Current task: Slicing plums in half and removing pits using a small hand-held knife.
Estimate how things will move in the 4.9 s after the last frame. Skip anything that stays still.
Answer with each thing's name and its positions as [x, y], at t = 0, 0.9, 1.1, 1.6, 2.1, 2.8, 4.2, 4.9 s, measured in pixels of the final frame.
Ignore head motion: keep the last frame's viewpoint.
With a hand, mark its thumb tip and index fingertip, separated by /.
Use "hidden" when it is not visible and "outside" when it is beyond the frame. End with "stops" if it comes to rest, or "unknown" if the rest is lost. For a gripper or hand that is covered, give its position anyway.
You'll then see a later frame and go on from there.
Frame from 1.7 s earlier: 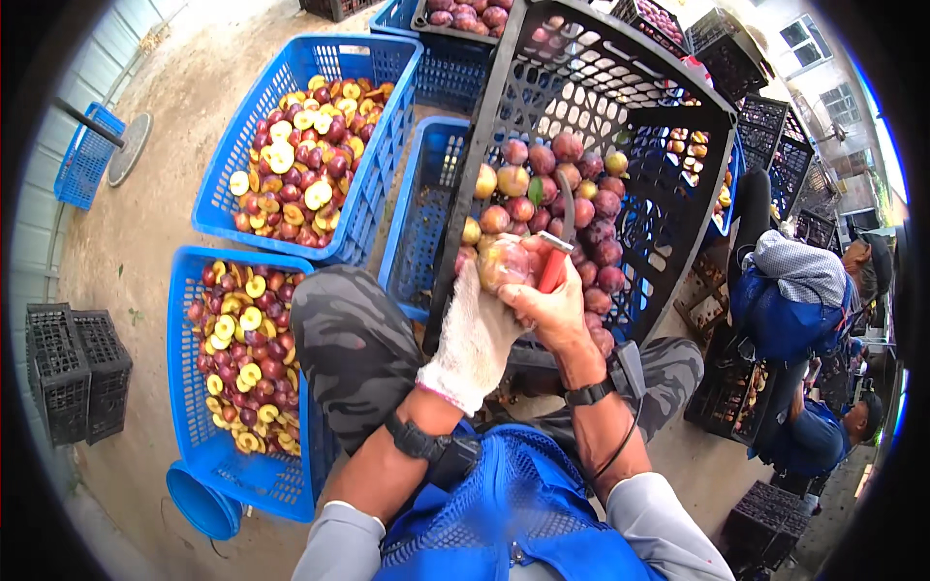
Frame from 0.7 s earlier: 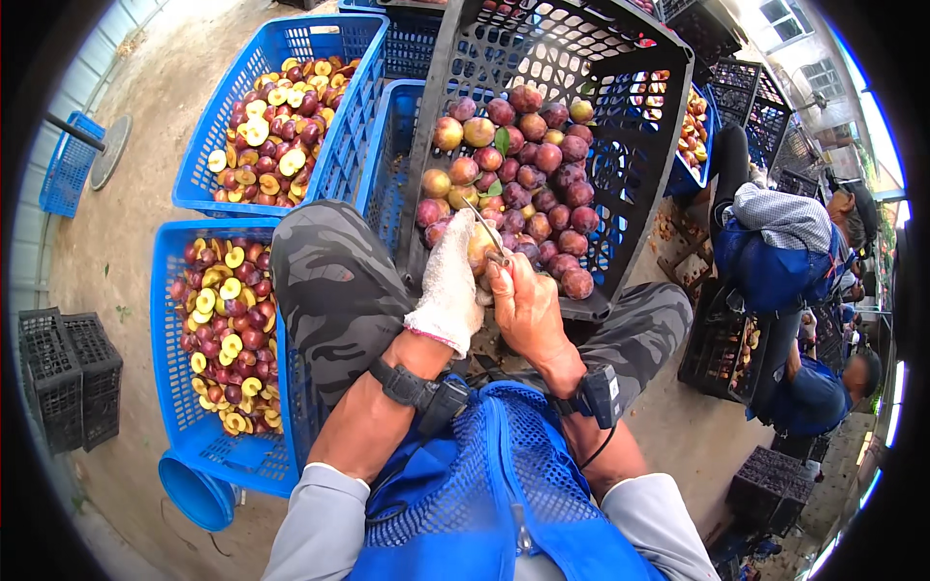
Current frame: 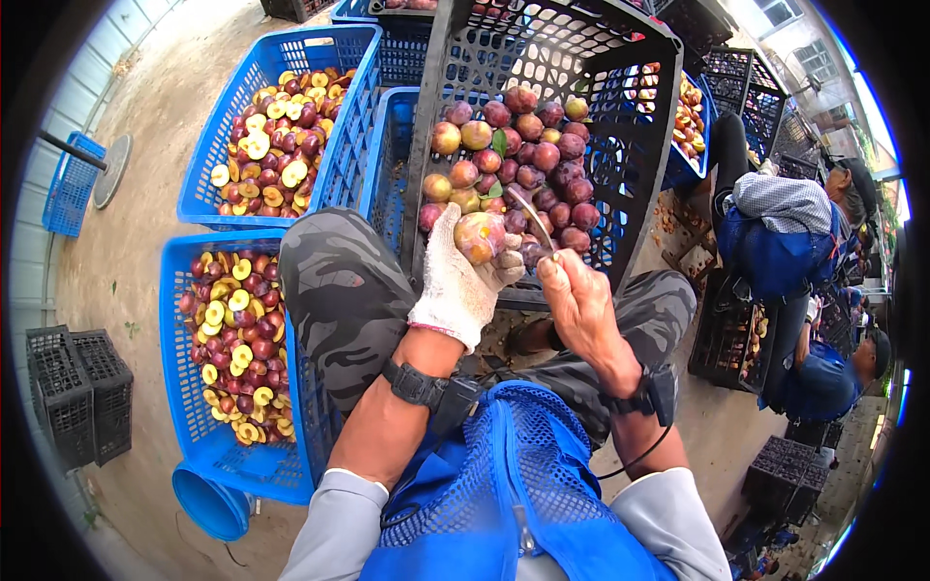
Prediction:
small curved knife with red handle: [546, 243] [515, 264] [517, 264] [527, 258] [538, 259] [530, 260] [582, 278] [515, 275]
yellow-red plum: [480, 237] [493, 243] [497, 243] [507, 235] [505, 247] [506, 240] [520, 292] [521, 286]
left hand: [458, 206]/[501, 216] [457, 207]/[491, 218] [464, 204]/[487, 215] [484, 206]/[514, 208] [511, 239]/[496, 195] [503, 230]/[515, 215] [530, 302]/[532, 267] [518, 247]/[542, 259]
right hand: [540, 265]/[549, 271] [506, 281]/[520, 291] [510, 281]/[522, 290] [519, 271]/[515, 282] [534, 274]/[541, 287] [523, 271]/[514, 288] [591, 276]/[597, 288] [523, 294]/[529, 259]

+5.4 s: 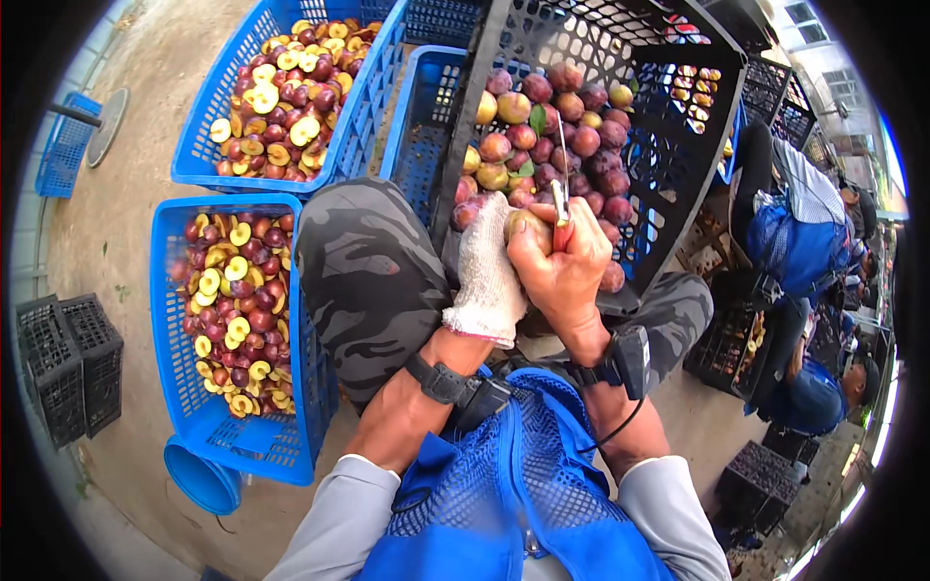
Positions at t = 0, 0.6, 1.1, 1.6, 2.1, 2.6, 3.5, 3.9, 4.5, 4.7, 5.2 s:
small curved knife with red handle: [561, 203] [621, 167] [534, 132] [560, 153] [558, 241] [540, 247] [564, 278] [574, 279] [570, 276] [566, 277] [542, 279]
red plum: hidden hidden [521, 139] [529, 181] [525, 241] [522, 250] [518, 239] [522, 241] [506, 234] [504, 232] [514, 243]
left hand: [505, 210]/[528, 218] [482, 187]/[531, 204] [158, 267]/[163, 243] [479, 193]/[503, 194] [507, 199]/[536, 215] [510, 211]/[532, 223] [492, 187]/[545, 210] [488, 191]/[532, 203] [469, 189]/[529, 204] [462, 188]/[527, 203] [472, 190]/[544, 220]
right hand: [525, 226]/[537, 217] [593, 154]/[560, 167] [507, 147]/[522, 148] [543, 173]/[540, 182] [559, 258]/[563, 256] [530, 271]/[536, 265] [565, 299]/[560, 303] [570, 303]/[563, 298] [565, 300]/[556, 291] [562, 301]/[555, 292] [536, 299]/[542, 297]

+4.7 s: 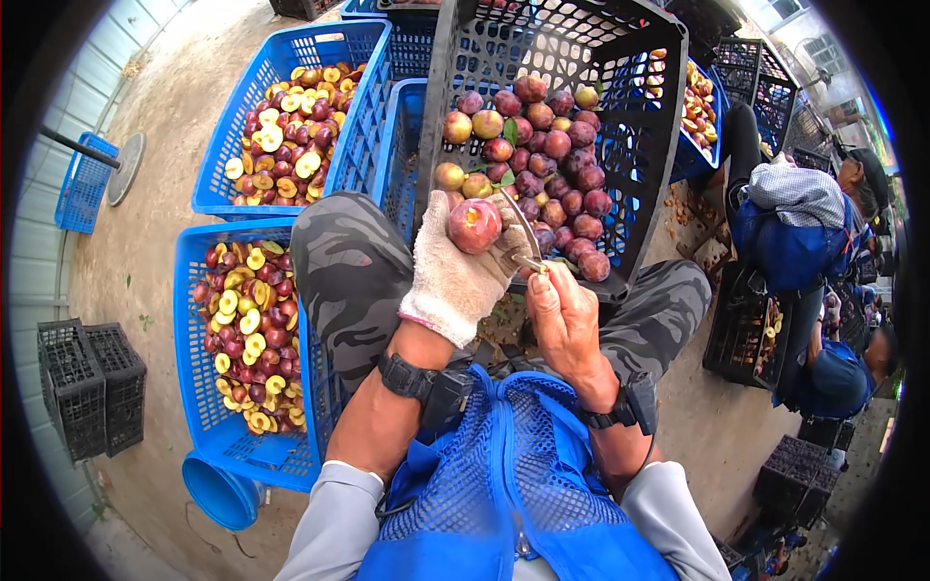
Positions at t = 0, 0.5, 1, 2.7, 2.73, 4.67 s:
small curved knife with red handle: [533, 257] [514, 264] [514, 266] [538, 305] [538, 313] [557, 203]
red plum: [474, 225] [486, 235] [489, 236] [504, 291] [508, 303] [514, 245]
left hand: [432, 191]/[491, 197] [442, 192]/[513, 212] [446, 191]/[507, 209] [521, 312]/[523, 275] [522, 321]/[524, 283] [470, 205]/[504, 215]
right hand: [531, 278]/[527, 274] [509, 282]/[518, 281] [508, 282]/[515, 286] [549, 311]/[560, 334] [549, 317]/[562, 339] [540, 212]/[528, 220]

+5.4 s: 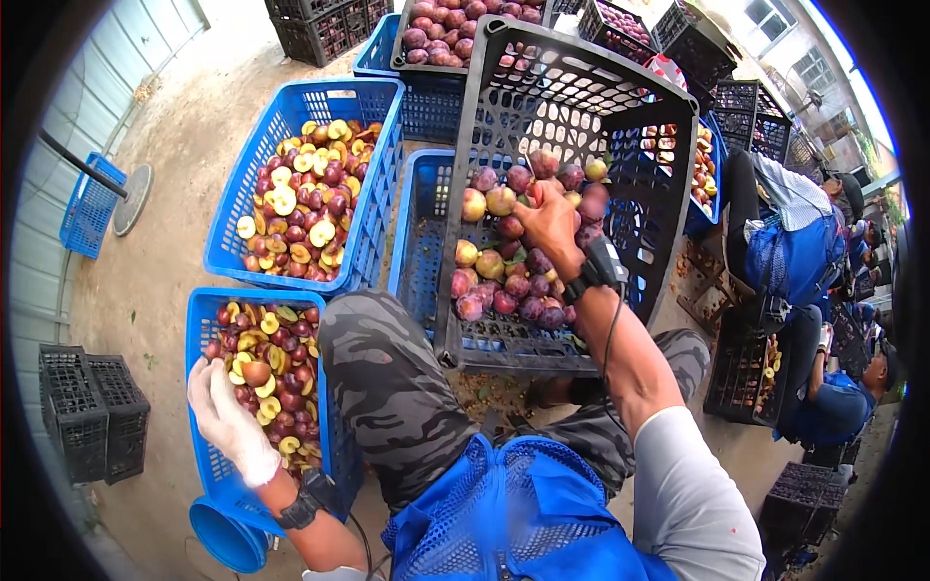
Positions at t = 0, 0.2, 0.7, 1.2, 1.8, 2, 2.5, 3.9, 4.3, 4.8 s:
small curved knife with red handle: [535, 192] [490, 190] [558, 286] [536, 337] [528, 332] [532, 329] [519, 355] [546, 365] [540, 366] [554, 348]
yellow-red plum: [500, 200] [500, 210] [521, 306] [512, 337] [510, 336] [509, 339] [524, 339] [515, 339] [527, 345] [544, 330]
left hand: [210, 377]/[213, 363] [289, 394]/[305, 373] [485, 285]/[534, 275] [490, 299]/[519, 300] [496, 308]/[506, 296] [501, 309]/[511, 292] [497, 306]/[525, 316] [477, 293]/[526, 302] [492, 294]/[543, 311] [515, 309]/[544, 304]
right hand: [513, 201]/[530, 198] [494, 220]/[502, 190] [526, 321]/[537, 282] [546, 354]/[551, 354] [520, 348]/[527, 354] [532, 348]/[529, 369] [530, 370]/[542, 365] [555, 382]/[561, 385] [537, 383]/[542, 386] [550, 362]/[544, 372]

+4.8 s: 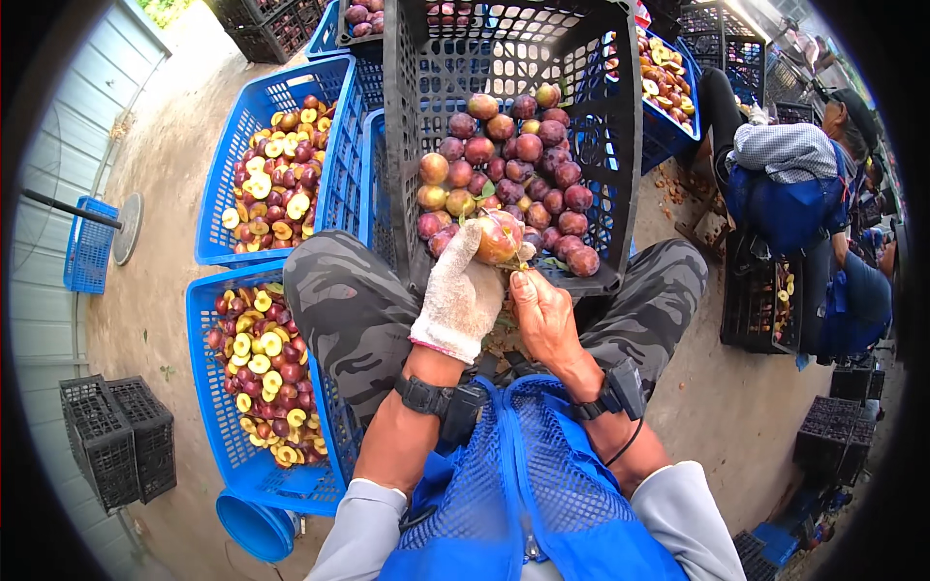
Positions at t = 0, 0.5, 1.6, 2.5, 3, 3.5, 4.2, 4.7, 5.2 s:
small curved knife with red handle: [520, 261] [542, 259] [527, 285] [538, 275] [541, 289] [546, 301] [486, 260] [487, 272] [485, 203]
yellow-red plum: [497, 237] [497, 261] [496, 268] [501, 262] [509, 272] [508, 291] [491, 254] [502, 281] [475, 243]
left hand: [464, 222]/[497, 215] [498, 254]/[502, 225] [501, 273]/[503, 240] [504, 262]/[506, 230] [521, 285]/[517, 247] [518, 312]/[517, 262] [449, 229]/[505, 227] [486, 253]/[511, 251] [447, 234]/[472, 229]
right hand: [517, 275]/[516, 289] [550, 267]/[571, 296] [533, 294]/[539, 313] [542, 285]/[555, 310] [546, 299]/[561, 331] [548, 311]/[561, 326] [496, 276]/[511, 237] [497, 290]/[500, 256] [465, 238]/[485, 236]

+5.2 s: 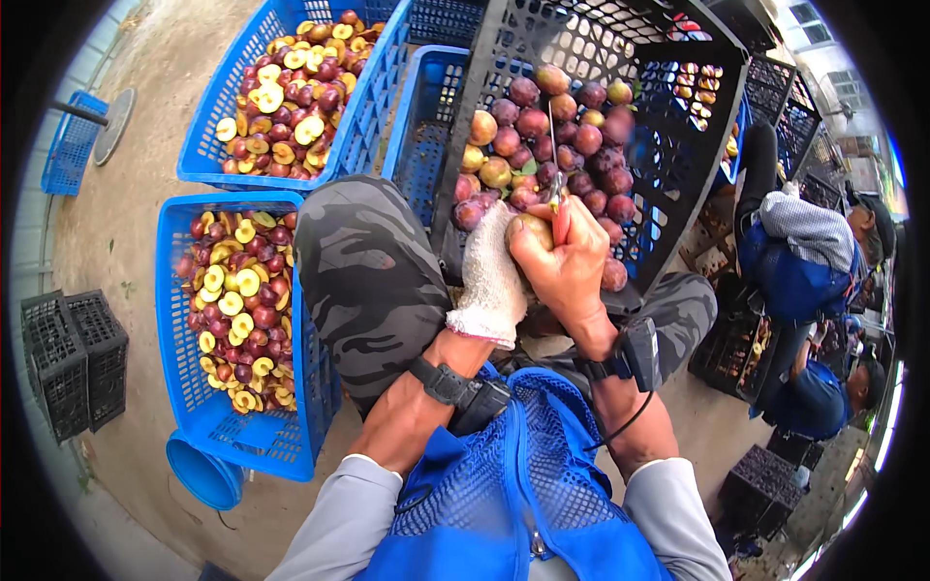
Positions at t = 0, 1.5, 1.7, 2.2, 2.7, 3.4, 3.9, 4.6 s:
small curved knife with red handle: [558, 196] [554, 72] [585, 92] [566, 219] [504, 233] [513, 230] [584, 270] [569, 251]
red plum: [551, 80] [558, 88] [561, 96] [530, 220] [490, 221] [516, 212] [522, 217] [535, 218]
left hand: [495, 209]/[526, 213] [461, 250]/[481, 225] [490, 197]/[509, 185] [499, 172]/[540, 186] [471, 188]/[497, 195] [498, 177]/[524, 187] [488, 169]/[523, 187] [499, 168]/[542, 178]
right hand: [523, 226]/[547, 231] [554, 104]/[566, 87] [564, 103]/[577, 116] [571, 241]/[572, 239] [507, 247]/[520, 235] [524, 253]/[540, 251] [578, 289]/[574, 292] [569, 271]/[564, 277]

